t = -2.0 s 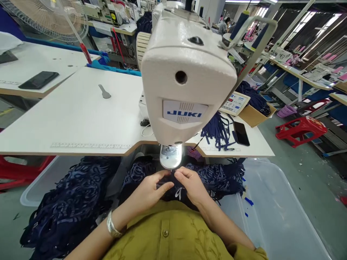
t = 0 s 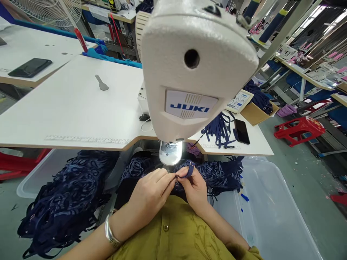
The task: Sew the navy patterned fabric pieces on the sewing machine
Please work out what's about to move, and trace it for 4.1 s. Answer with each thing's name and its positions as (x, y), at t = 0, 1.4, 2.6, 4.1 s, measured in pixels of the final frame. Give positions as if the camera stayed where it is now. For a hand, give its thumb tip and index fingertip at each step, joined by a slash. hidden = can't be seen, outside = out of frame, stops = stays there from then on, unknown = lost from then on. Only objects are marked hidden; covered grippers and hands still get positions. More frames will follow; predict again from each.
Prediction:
navy patterned fabric piece with strap: (179, 182) (172, 158) (171, 152) (172, 154)
left hand: (173, 182)/(176, 178) (165, 171)/(178, 163) (176, 162)/(178, 151) (171, 168)/(177, 158)
right hand: (180, 177)/(178, 177) (178, 149)/(179, 148) (179, 138)/(173, 135) (181, 142)/(178, 141)

